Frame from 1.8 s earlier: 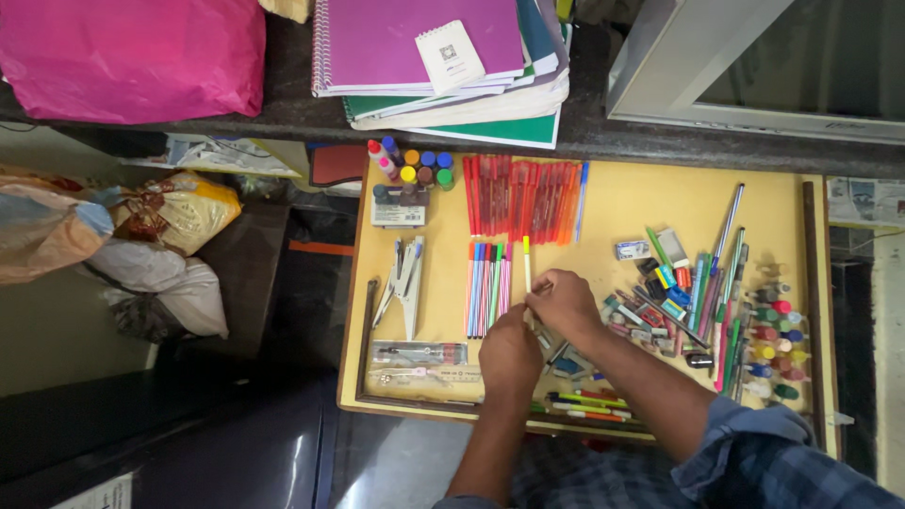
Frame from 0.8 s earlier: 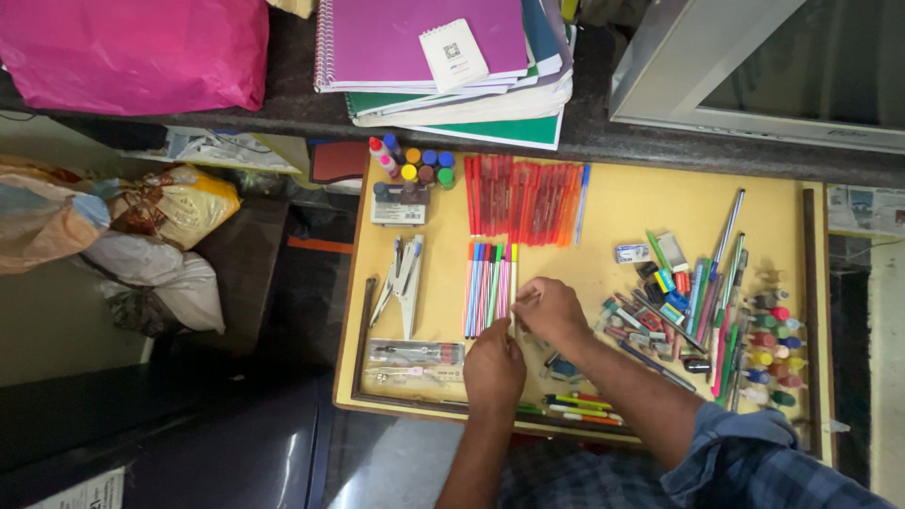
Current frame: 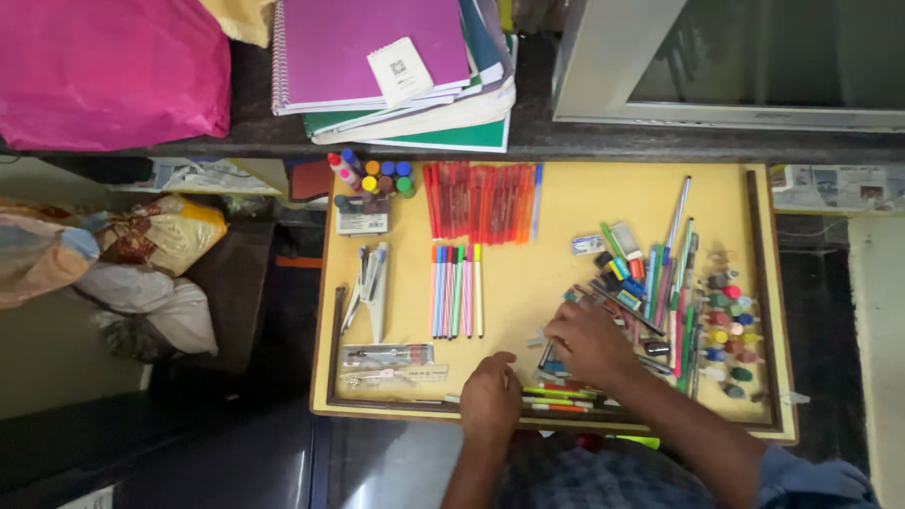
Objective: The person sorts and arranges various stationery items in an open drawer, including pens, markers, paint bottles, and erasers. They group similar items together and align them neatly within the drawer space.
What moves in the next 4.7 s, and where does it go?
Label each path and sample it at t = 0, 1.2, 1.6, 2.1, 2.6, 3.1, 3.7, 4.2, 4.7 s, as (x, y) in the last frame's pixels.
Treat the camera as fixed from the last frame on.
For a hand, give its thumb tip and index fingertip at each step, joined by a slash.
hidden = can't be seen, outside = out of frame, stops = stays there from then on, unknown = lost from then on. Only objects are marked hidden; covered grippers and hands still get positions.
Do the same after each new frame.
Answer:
green-capped striped marker: (682, 262) (682, 262) (682, 262) (682, 262) (695, 258) (692, 268) (690, 298) (585, 282) (542, 258)
blue-capped striped marker: (676, 219) (676, 219) (676, 219) (676, 219) (682, 231) (697, 232) (619, 306) (592, 335) (581, 335)
left hand: (510, 370)/(510, 356) (533, 385)/(534, 369) (629, 356)/(632, 341) (678, 288)/(667, 277) (670, 265)/(656, 258) (683, 264)/(662, 265) (584, 321)/(586, 306) (570, 321)/(567, 308) (538, 301)/(536, 288)
right hand: (553, 343)/(549, 338) (599, 386)/(602, 378) (683, 339)/(687, 331) (695, 305)/(696, 290) (685, 298)/(700, 282) (694, 293)/(702, 297) (704, 295)/(697, 288) (592, 270)/(584, 267) (540, 285)/(540, 284)

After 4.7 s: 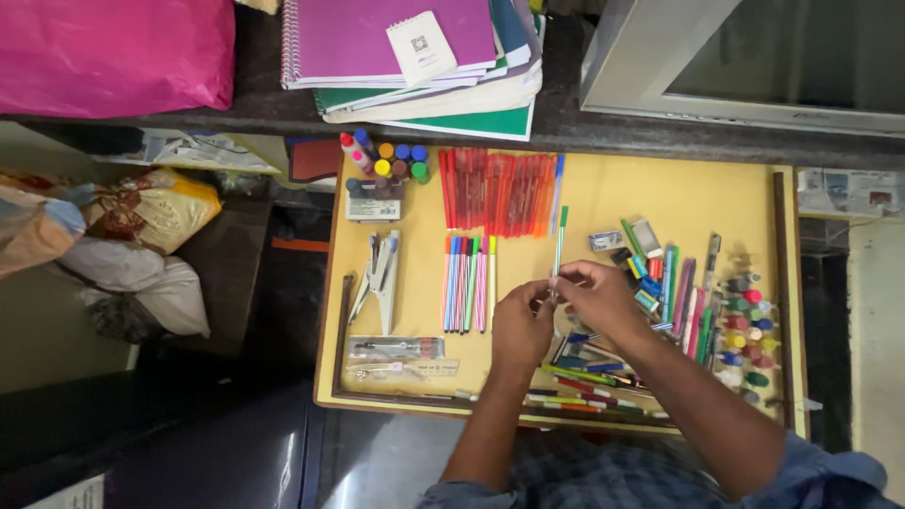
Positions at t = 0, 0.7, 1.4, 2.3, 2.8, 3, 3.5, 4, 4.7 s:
green-capped striped marker: (559, 253) (571, 197) (557, 198) (552, 205) (572, 206) (563, 240) (512, 289) (494, 286) (495, 285)
blue-capped striped marker: (600, 368) (600, 368) (600, 368) (600, 368) (600, 368) (600, 368) (600, 368) (600, 368) (604, 337)
left hand: (553, 299)/(551, 285) (560, 256)/(564, 241) (556, 266)/(553, 242) (554, 291)/(553, 270) (546, 288)/(543, 268) (543, 292)/(536, 275) (499, 326)/(494, 318) (485, 334)/(480, 322) (568, 362)/(565, 340)
right hand: (554, 281)/(553, 280) (562, 227)/(569, 216) (552, 223)/(562, 206) (554, 232)/(566, 221) (559, 237)/(579, 223) (551, 270)/(571, 252) (506, 317)/(520, 306) (495, 312)/(504, 300) (606, 342)/(598, 321)

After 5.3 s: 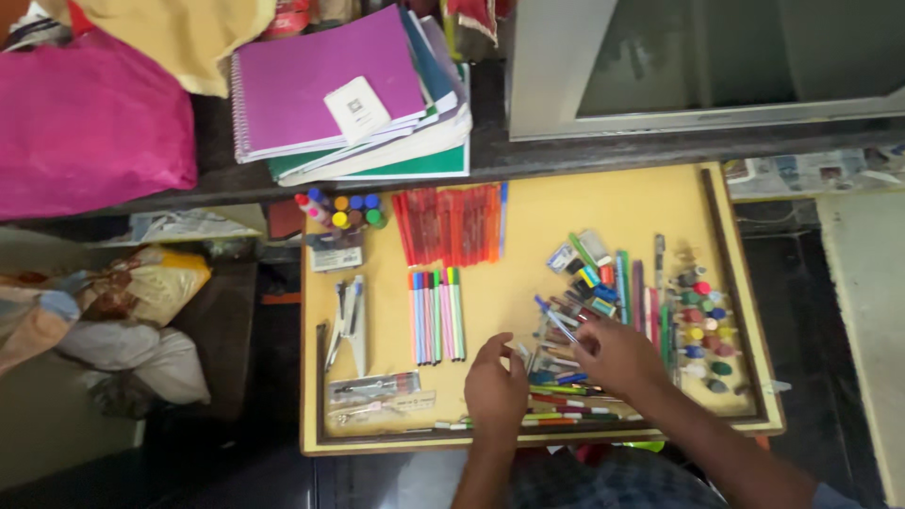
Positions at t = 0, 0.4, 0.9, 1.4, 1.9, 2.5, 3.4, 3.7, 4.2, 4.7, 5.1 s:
blue-capped striped marker: (561, 327) (478, 316) (462, 313) stops
brown-capped striped marker: hidden hidden hidden hidden hidden hidden (603, 393) (609, 391) (614, 364) (509, 314) (488, 317)
left hand: (515, 352)/(508, 335) (465, 354)/(460, 341) (472, 363)/(464, 347) (471, 365)/(472, 354) (541, 393)/(542, 375) (558, 391)/(564, 375) (559, 419)/(562, 391) (569, 419)/(568, 390) (576, 404)/(575, 379) (513, 376)/(510, 368) (488, 371)/(490, 362)
right hand: (576, 350)/(583, 345) (486, 328)/(491, 324) (470, 324)/(477, 323) (481, 326)/(479, 320) (593, 372)/(595, 359) (625, 387)/(627, 374) (634, 405)/(635, 390) (646, 408)/(638, 389) (633, 381)/(629, 363) (512, 343)/(510, 333) (494, 342)/(496, 324)

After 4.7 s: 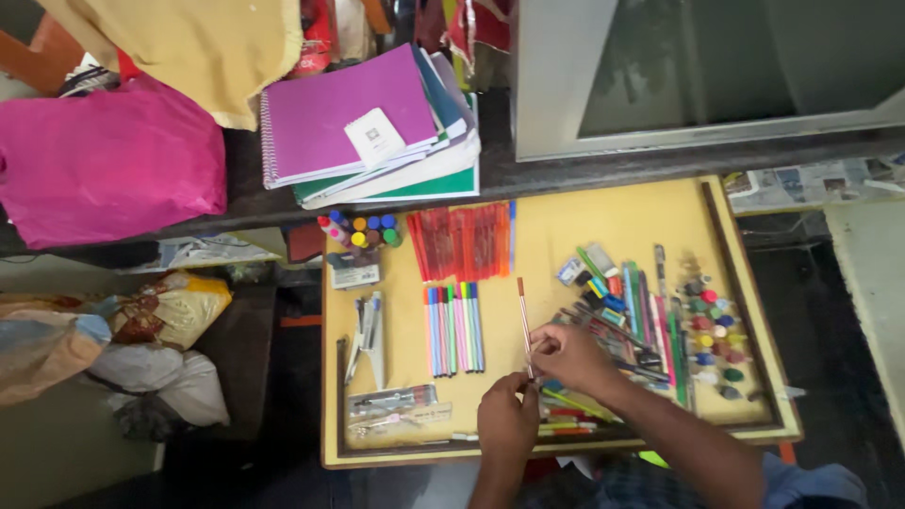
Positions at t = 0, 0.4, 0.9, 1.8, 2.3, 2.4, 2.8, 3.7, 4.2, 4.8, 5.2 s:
brown-capped striped marker: (526, 327) (506, 331) (495, 327) (499, 327) (486, 329) stops
left hand: (532, 387)/(528, 380) (507, 383)/(508, 374) (502, 380)/(504, 372) (508, 382)/(511, 374) (492, 388)/(493, 380) (491, 387)/(493, 380) (495, 384)/(496, 377) (575, 403)/(576, 385) (588, 411)/(586, 388) (594, 408)/(596, 391) (595, 405)/(591, 391)
right hand: (530, 355)/(528, 346) (512, 356)/(514, 338) (501, 353)/(506, 338) (515, 348)/(516, 329) (491, 344)/(491, 314) (493, 346)/(493, 316) (496, 341)/(497, 314) (636, 410)/(630, 388) (652, 411)/(652, 394) (665, 411)/(665, 397) (690, 399)/(681, 390)

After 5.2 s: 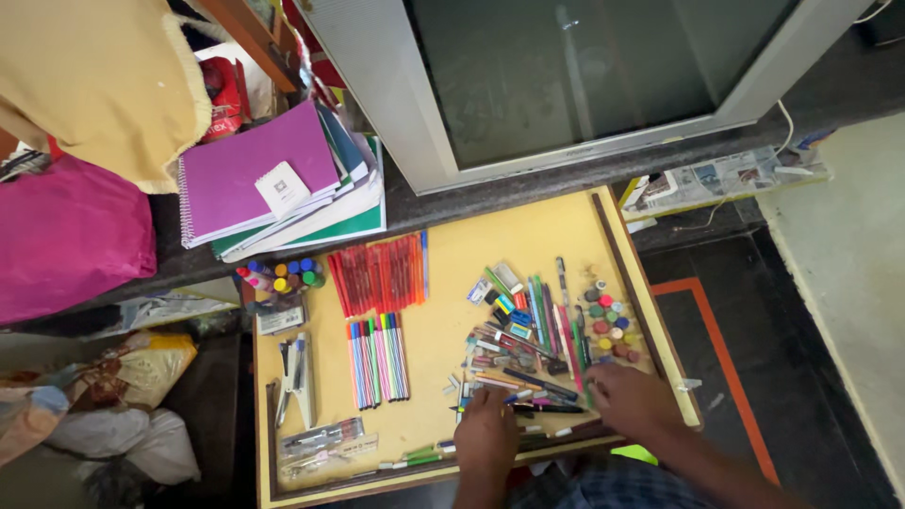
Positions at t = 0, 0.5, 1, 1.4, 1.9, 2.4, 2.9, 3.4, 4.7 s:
dark grey pen: hidden hidden hidden hidden hidden (514, 345) (521, 349) (524, 370) (445, 257)
left hand: (509, 407)/(505, 394) (503, 418)/(505, 408) (455, 434)/(461, 414) (426, 454)/(425, 430) (458, 421)/(462, 394) (466, 414)/(472, 398) (478, 403)/(483, 385) (480, 380)/(484, 358) (442, 312)/(443, 307)
right hand: (594, 389)/(589, 381) (600, 411)/(601, 398) (583, 404)/(592, 401) (526, 436)/(532, 420) (523, 399)/(517, 380) (537, 403)/(539, 389) (536, 363)/(540, 349) (534, 374)/(533, 367) (443, 275)/(451, 264)

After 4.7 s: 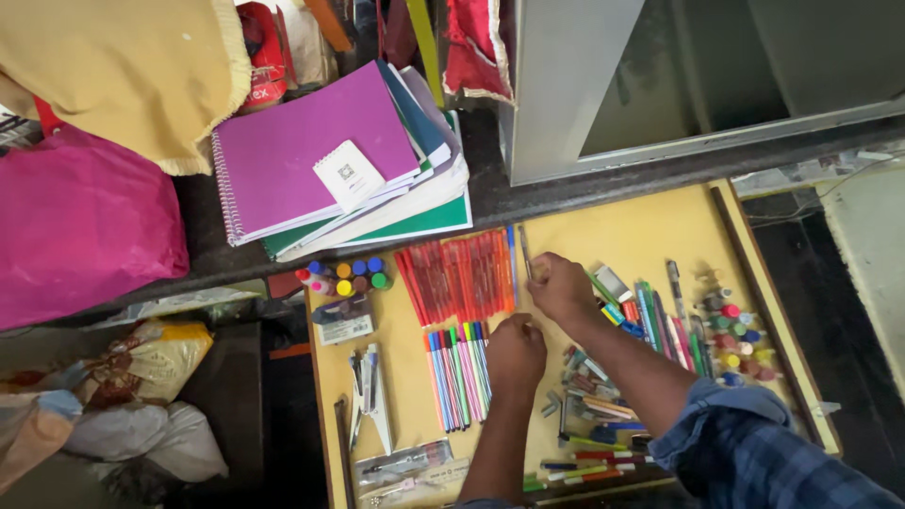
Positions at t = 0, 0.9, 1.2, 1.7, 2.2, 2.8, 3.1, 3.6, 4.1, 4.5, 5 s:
translucent green pen: (652, 315) (652, 315) (652, 315) (652, 315) (640, 318) (641, 324) (641, 327) (547, 274) (530, 259) stops
left hand: (531, 326)/(528, 319) (527, 330)/(518, 307) (558, 352)/(550, 325) (623, 394)/(622, 359) (621, 403)/(626, 374) (610, 396)/(616, 370) (593, 389)/(602, 361) (549, 373)/(549, 343) (542, 374)/(540, 346) (542, 375)/(540, 347) (541, 386)/(539, 357)
right hand: (527, 281)/(533, 268) (522, 289)/(524, 269) (575, 327)/(574, 309) (657, 356)/(664, 349) (638, 351)/(649, 345) (634, 361)/(655, 369) (634, 361)/(659, 376) (556, 306)/(563, 302) (531, 287)/(538, 272) (519, 295)/(533, 280) (521, 297)/(529, 270)

